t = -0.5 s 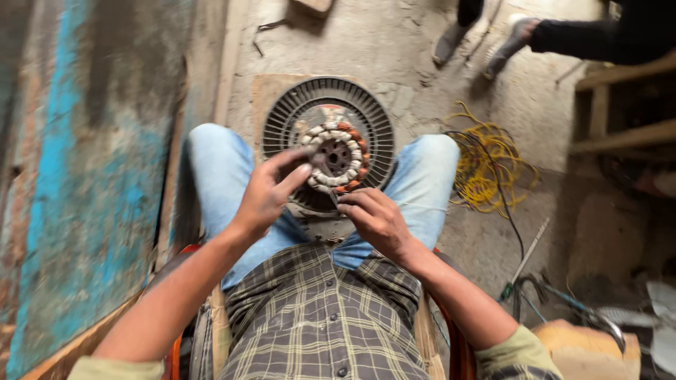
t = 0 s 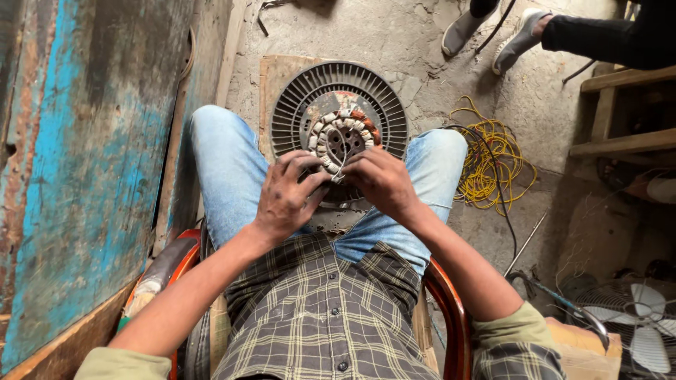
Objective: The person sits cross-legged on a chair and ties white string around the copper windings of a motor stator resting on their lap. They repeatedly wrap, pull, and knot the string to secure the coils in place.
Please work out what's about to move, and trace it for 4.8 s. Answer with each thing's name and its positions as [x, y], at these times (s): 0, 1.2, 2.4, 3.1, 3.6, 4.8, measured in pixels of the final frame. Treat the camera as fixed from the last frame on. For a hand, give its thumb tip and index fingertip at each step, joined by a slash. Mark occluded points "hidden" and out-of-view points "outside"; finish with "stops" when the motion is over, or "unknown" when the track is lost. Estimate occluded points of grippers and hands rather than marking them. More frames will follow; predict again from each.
white string: [342, 151] [338, 148] [347, 154] [348, 190] [341, 206] [345, 208]
left hand: [325, 190]/[326, 177] [325, 187]/[329, 176] [329, 191]/[347, 177] [335, 195]/[342, 182] [340, 200]/[339, 192] [336, 202]/[340, 195]
right hand: [348, 179]/[348, 172] [349, 174]/[348, 167] [358, 206]/[366, 196] [347, 204]/[353, 194] [345, 229]/[344, 219] [339, 239]/[345, 235]

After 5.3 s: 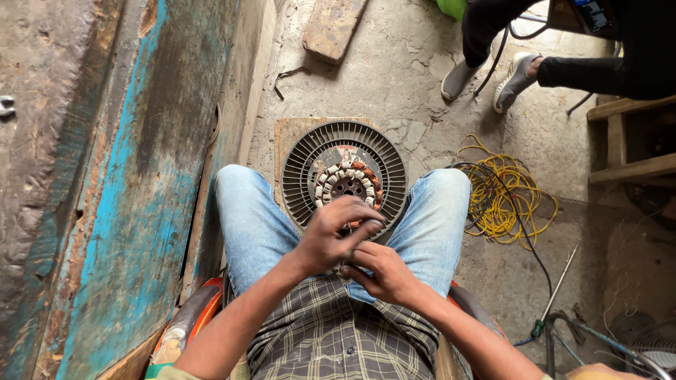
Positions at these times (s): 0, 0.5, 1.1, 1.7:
left hand: [379, 227]/[380, 220] [482, 276]/[491, 270] [361, 195]/[363, 187] [346, 227]/[347, 216]
right hand: [346, 273]/[346, 263] [374, 258]/[367, 238] [355, 271]/[353, 261] [347, 273]/[357, 278]

